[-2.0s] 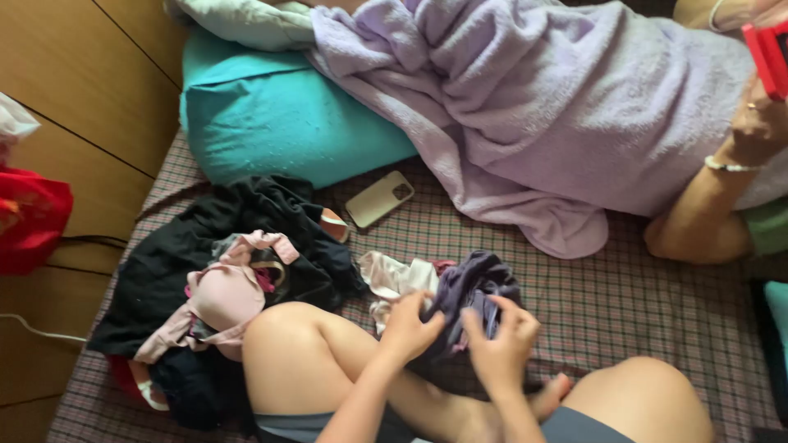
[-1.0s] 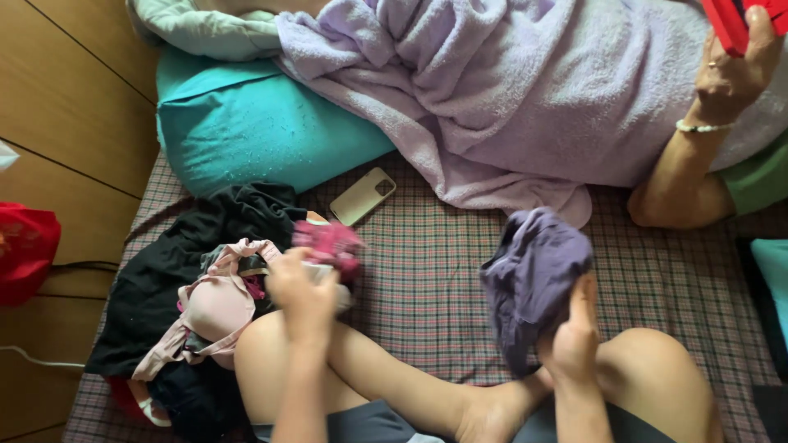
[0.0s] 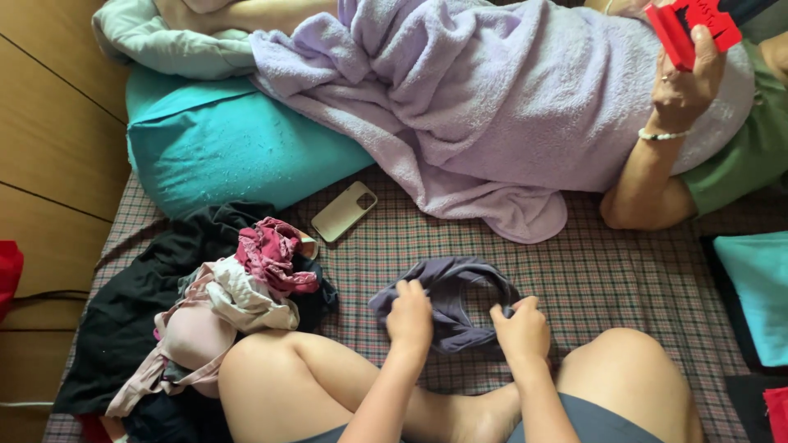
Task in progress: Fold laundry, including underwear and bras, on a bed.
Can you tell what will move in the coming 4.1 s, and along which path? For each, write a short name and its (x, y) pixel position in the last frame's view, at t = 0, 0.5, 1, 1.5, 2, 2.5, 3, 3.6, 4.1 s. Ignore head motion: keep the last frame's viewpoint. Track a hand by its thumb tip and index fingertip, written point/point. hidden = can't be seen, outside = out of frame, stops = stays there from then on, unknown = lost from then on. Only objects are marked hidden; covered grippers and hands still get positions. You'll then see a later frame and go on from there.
dark purple underwear: (449, 299) (462, 333) (441, 330) (470, 378) (455, 284) (466, 296) (450, 304) (458, 323) (456, 327)
left hand: (429, 298)/(415, 292) (415, 367)/(427, 328) (346, 270)/(369, 265) (389, 348)/(388, 339) (425, 287)/(432, 263) (457, 293)/(459, 275) (467, 349)/(442, 316) (443, 403)/(441, 380) (409, 286)/(391, 289)
right hand: (496, 304)/(517, 310) (527, 280)/(507, 281) (511, 409)/(528, 397) (542, 338)/(541, 338) (470, 307)/(475, 310) (484, 344)/(499, 346) (504, 285)/(526, 295) (525, 288)/(526, 275) (520, 268)/(523, 282)

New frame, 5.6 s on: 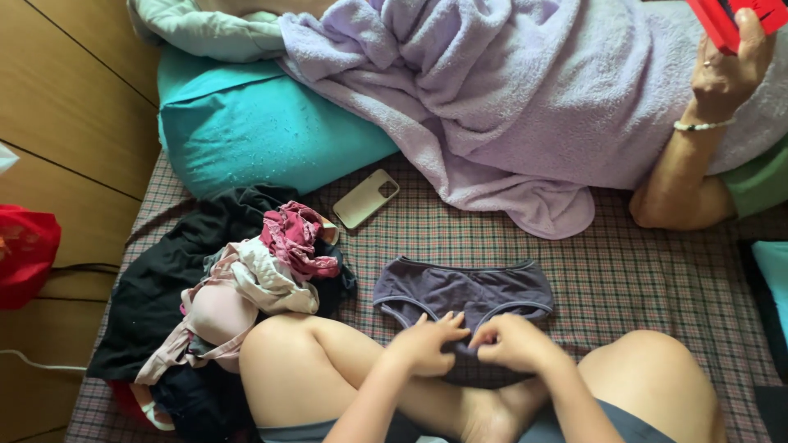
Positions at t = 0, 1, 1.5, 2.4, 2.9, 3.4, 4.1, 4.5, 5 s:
dark purple underwear: (465, 295) (459, 293) (454, 291) (440, 289) (467, 297) (471, 305) (559, 273) (572, 273) (572, 273)
red lace-trimmed underwear: (297, 240) (297, 240) (297, 240) (297, 240) (297, 240) (297, 240) (297, 240) (295, 244) (359, 254)
white ribbed underwear: (272, 281) (272, 281) (272, 281) (272, 281) (272, 281) (272, 281) (272, 281) (272, 281) (309, 279)
left hand: (442, 361)/(467, 324) (451, 285)/(446, 255) (491, 349)/(476, 291) (474, 344)/(456, 285) (451, 293)/(466, 294) (454, 295)/(442, 291) (411, 298)/(412, 287) (324, 269)/(315, 275) (370, 283)/(374, 285)
right hand: (485, 353)/(476, 343) (482, 289)/(496, 298) (520, 274)/(530, 276) (485, 291)/(489, 287) (476, 290)/(486, 290) (481, 289)/(475, 288) (574, 261)/(599, 250) (471, 278)/(470, 259) (412, 304)/(411, 281)

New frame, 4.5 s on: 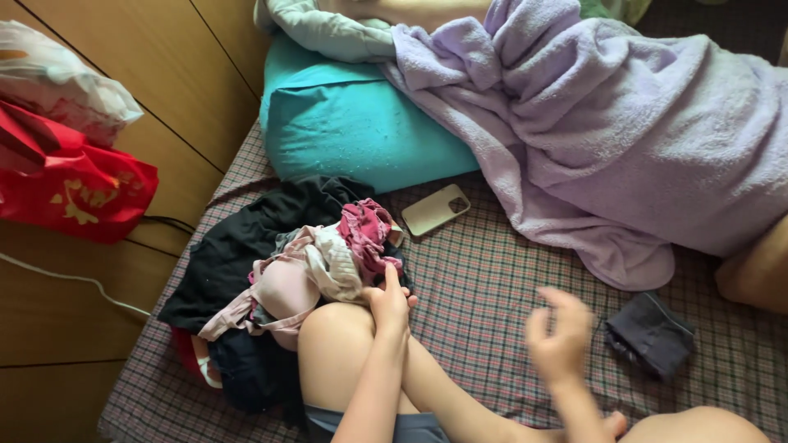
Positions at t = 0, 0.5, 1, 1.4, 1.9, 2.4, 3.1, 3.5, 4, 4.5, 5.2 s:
red lace-trimmed underwear: (368, 236) (433, 260) (518, 309) (524, 320) (513, 333) (535, 317) (500, 324) (547, 322) (529, 300) (527, 318) (511, 296)
white ribbed underwear: (334, 265) (380, 272) (422, 293) (393, 256) (383, 266) stops
left hand: (392, 266)/(379, 270) (439, 291)/(441, 294) (484, 326)/(481, 303) (394, 277)/(404, 250) (501, 314)/(510, 311) (566, 360)/(572, 344) (533, 393)/(523, 390) (444, 291)/(436, 271) (447, 309)/(433, 317) (448, 282)/(431, 293) (500, 330)/(503, 293)
right hand: (541, 311)/(544, 292) (476, 322)/(479, 299) (583, 331)/(566, 326) (591, 325)/(566, 312) (561, 336)/(542, 328) (613, 332)/(603, 326) (579, 340)/(572, 333) (677, 342)/(669, 327) (664, 361)/(642, 348) (631, 323)/(615, 326) (515, 335)/(527, 286)

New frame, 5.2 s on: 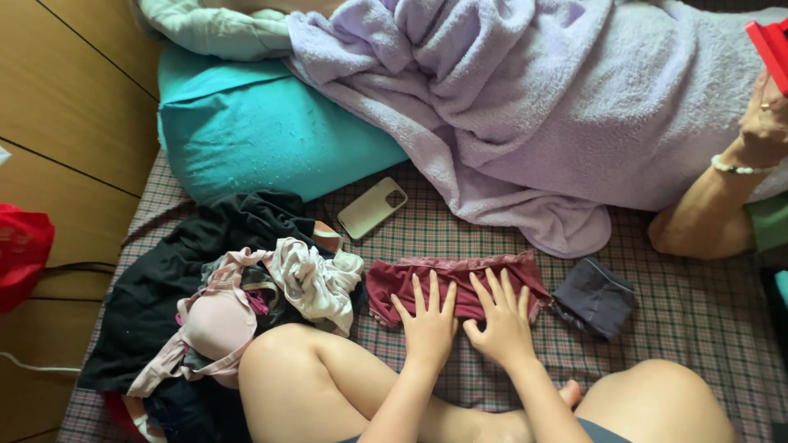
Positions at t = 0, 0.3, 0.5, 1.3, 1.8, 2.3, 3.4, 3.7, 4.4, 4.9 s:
red lace-trimmed underwear: (456, 287) (456, 285) (450, 290) (492, 364) (603, 313) (601, 306) stops
white ribbed underwear: (316, 282) (316, 282) (316, 282) (316, 282) (316, 282) (309, 282) (484, 319) (481, 349) (546, 397) (494, 415)
left hand: (455, 319)/(452, 282) (467, 315)/(473, 287) (479, 323)/(482, 289) (467, 328)/(463, 293) (426, 302)/(418, 277) (345, 300)/(340, 282) (476, 342)/(483, 307) (487, 373)/(489, 353) (442, 373)/(452, 364) (461, 388)/(444, 378)
right hand: (469, 322)/(472, 272) (490, 287)/(499, 255) (498, 288)/(478, 272) (508, 334)/(499, 303) (634, 285)/(616, 281) (579, 290)/(593, 278) (487, 332)/(478, 318) (499, 349)/(493, 361) (734, 383)/(701, 398) (538, 365)/(529, 375)

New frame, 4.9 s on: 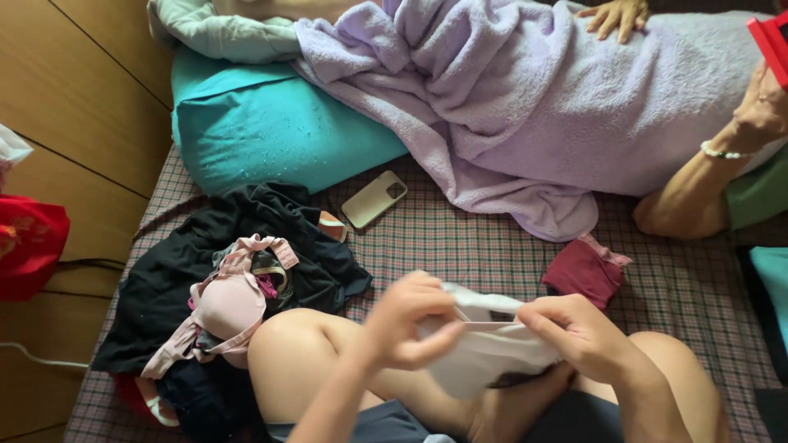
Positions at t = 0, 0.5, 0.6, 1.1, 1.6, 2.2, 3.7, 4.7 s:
white ribbed underwear: (483, 342) (480, 222) (460, 212) (459, 302) (467, 290) (459, 279) (587, 270) (586, 266)
light pink bra: (229, 306) (229, 306) (229, 306) (229, 306) (229, 306) (229, 306) (229, 306) (204, 330)
left hand: (455, 333)/(440, 326) (350, 220)/(344, 221) (365, 235)/(355, 228) (397, 350)/(390, 332) (446, 288)/(433, 249) (467, 313)/(480, 283) (456, 302)/(464, 286) (259, 268)/(221, 249)
right hand: (525, 320)/(517, 331) (604, 244)/(627, 256) (602, 256)/(607, 250) (548, 362)/(556, 349) (511, 283)/(515, 258) (502, 289)/(513, 262) (625, 252)/(602, 253) (424, 332)/(424, 338)

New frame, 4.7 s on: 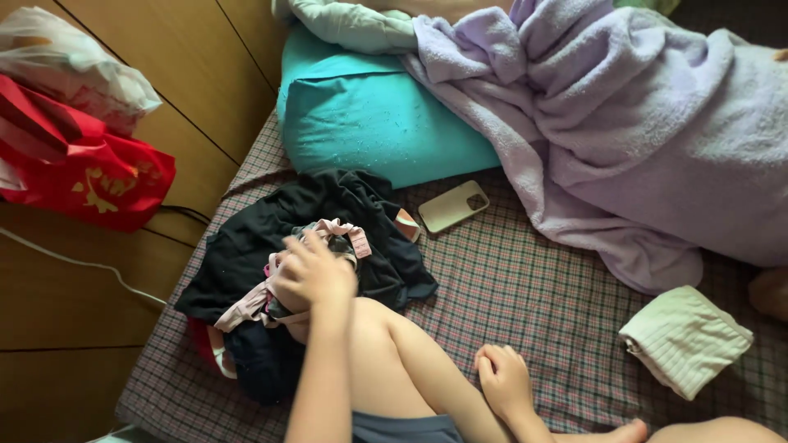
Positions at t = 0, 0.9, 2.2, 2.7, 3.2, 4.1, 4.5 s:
gray underwear with beige waistband: (323, 246) (372, 245) (555, 339) (543, 351) (539, 311) (636, 330) (586, 359)
light pink bra: (278, 300) (350, 296) stops
left hand: (336, 253)/(308, 227) (360, 232)/(347, 251) (497, 332)/(501, 315) (476, 310)/(494, 307) (467, 309)/(465, 303) (459, 283)/(470, 269) (450, 279)/(472, 275)
right hand: (483, 359)/(481, 365) (489, 347)/(480, 344) (637, 340)/(634, 325) (640, 351)/(625, 343) (658, 365)/(640, 352) (782, 370)/outside (767, 368)/(745, 352)

